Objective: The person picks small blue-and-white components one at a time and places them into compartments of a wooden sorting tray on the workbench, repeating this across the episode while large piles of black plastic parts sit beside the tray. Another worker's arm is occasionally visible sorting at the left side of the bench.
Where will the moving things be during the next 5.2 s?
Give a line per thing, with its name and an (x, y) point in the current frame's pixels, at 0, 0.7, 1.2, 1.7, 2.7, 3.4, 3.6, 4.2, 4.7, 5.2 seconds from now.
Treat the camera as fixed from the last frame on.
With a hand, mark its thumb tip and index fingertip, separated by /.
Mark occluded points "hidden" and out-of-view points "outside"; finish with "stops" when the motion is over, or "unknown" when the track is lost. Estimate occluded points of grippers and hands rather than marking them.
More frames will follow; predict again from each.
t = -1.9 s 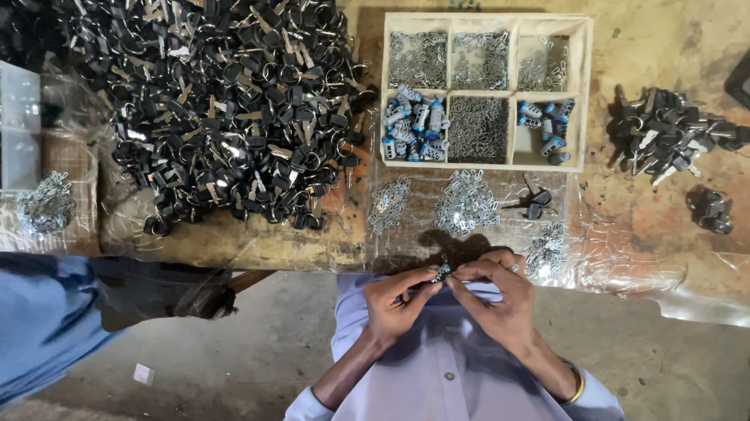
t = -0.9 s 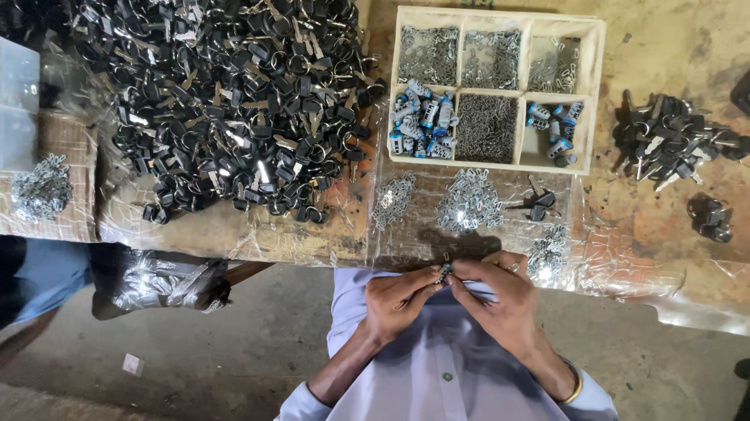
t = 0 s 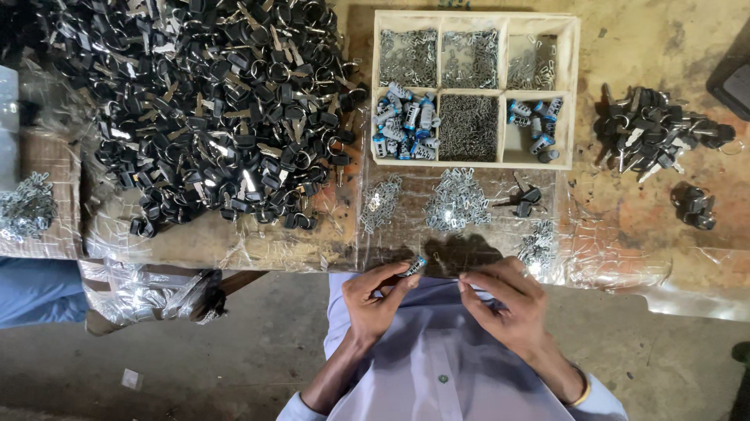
blue-and-silver lock cylinder: (415, 267) (420, 268) (391, 267) (431, 269) (424, 268) (430, 267) (427, 269) (422, 265) (427, 267) (428, 274)
left hand: (413, 279)/(403, 263) (417, 279)/(412, 268) (392, 279)/(383, 266) (427, 281)/(422, 266) (421, 279)/(416, 266) (424, 279)/(418, 266) (423, 280)/(416, 269) (419, 279)/(411, 265) (424, 279)/(415, 267) (420, 285)/(420, 279)
right hand: (464, 285)/(467, 277) (435, 271)/(429, 259) (426, 286)/(419, 259) (457, 277)/(454, 266) (466, 300)/(459, 286) (440, 277)/(443, 267) (444, 285)/(437, 269) (449, 282)/(450, 262) (445, 276)/(442, 269) (442, 287)/(441, 276)

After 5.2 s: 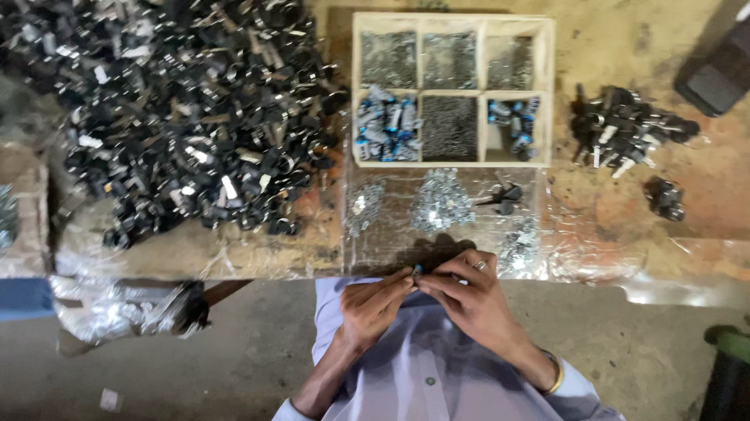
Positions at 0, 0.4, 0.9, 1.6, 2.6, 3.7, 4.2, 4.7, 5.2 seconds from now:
blue-and-silver lock cylinder: (416, 275) (413, 275) (419, 269) (426, 286) (420, 278) hidden hidden hidden hidden
black-headed keys on a ring: (505, 199) (505, 199) (505, 199) (522, 206) (467, 263) hidden hidden hidden hidden
black-headed keys on a ring: (664, 199) (664, 199) (664, 199) (664, 199) (664, 199) (664, 199) (664, 199) (633, 184) hidden
left hand: (408, 287)/(407, 280) (407, 287)/(401, 275) (414, 281)/(407, 270) (426, 289)/(424, 276) (420, 276)/(426, 269) (422, 298)/(412, 272) (414, 296)/(415, 288) (477, 157)/(479, 146) (480, 133)/(491, 129)
right hand: (430, 288)/(428, 277) (471, 292)/(474, 277) (433, 284)/(431, 271) (496, 226)/(505, 211) (448, 267)/(446, 250) (508, 215)/(512, 194) (633, 191)/(644, 176) (615, 190)/(633, 174) (601, 187)/(608, 176)

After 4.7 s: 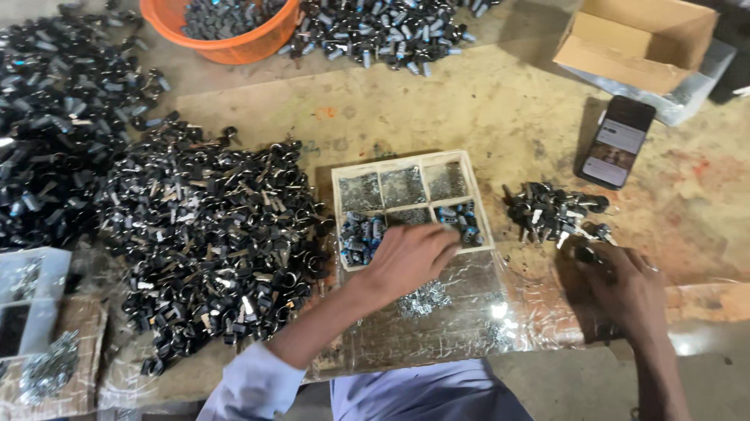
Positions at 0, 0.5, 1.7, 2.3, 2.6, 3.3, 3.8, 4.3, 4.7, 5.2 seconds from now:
blue-and-silver lock cylinder: hidden hidden (408, 233) (407, 235) (409, 243) (412, 250) stops
black-headed keys on a ring: (585, 251) hidden (488, 269) (477, 276) stops
left hand: (452, 251)/(453, 242) (453, 232)/(462, 228) (407, 242)/(408, 225) (407, 246)/(404, 227) (410, 255)/(404, 238) (413, 260)/(406, 244) stops
right hand: (586, 260)/(595, 244) (572, 260)/(574, 249) (490, 281)/(490, 266) (435, 237)/(431, 225) (433, 231)/(427, 224) (425, 246)/(417, 240) (427, 245)/(419, 238) (434, 245)/(429, 233) (429, 250)/(417, 243) (435, 242)/(434, 232)

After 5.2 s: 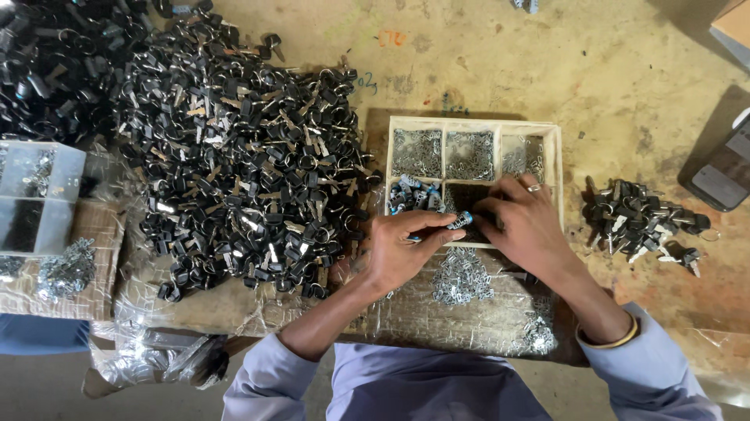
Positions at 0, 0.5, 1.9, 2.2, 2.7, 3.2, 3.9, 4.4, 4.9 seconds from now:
right hand: (478, 217)/(481, 206) (472, 224)/(463, 215) (467, 230)/(459, 219) (468, 232)/(459, 219) (473, 233)/(469, 215) (473, 231)/(470, 217) (473, 230)/(471, 218) (475, 228)/(473, 216) (482, 225)/(483, 214)

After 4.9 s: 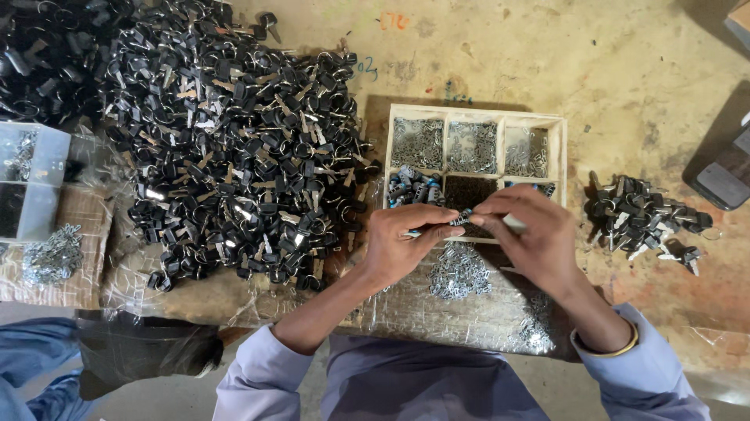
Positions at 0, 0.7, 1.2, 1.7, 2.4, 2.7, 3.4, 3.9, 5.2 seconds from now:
right hand: (481, 219)/(483, 207) (472, 220)/(467, 211) (471, 226)/(470, 214) (484, 236)/(469, 220) (473, 227)/(469, 213) (474, 224)/(468, 214) (475, 227)/(468, 214) (480, 208)/(474, 192) (488, 217)/(479, 198)

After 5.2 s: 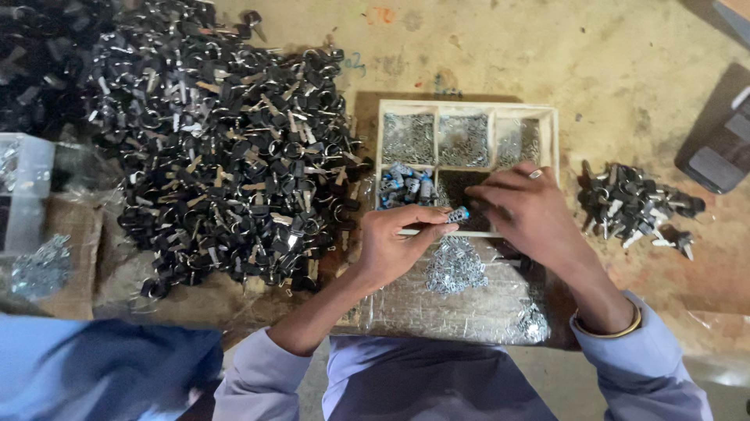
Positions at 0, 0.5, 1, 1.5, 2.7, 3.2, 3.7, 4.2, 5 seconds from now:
blue-and-silver lock cylinder: (456, 215) (443, 211) (411, 313) (421, 331) (425, 327) (420, 327) (422, 325) (425, 323) (394, 323)
left hand: (448, 226)/(443, 216) (435, 221)/(430, 208) (407, 324)/(399, 312) (417, 343)/(412, 326) (424, 339)/(416, 326) (420, 338)/(411, 326) (422, 337)/(413, 325) (424, 337)/(416, 324) (394, 334)/(384, 321)
right hand: (483, 211)/(474, 191) (521, 276)/(517, 260) (460, 332)/(479, 296) (473, 358)/(465, 343) (466, 327)/(475, 299) (464, 340)/(466, 326) (468, 347)/(464, 330) (459, 357)/(457, 349) (417, 310)/(408, 286)

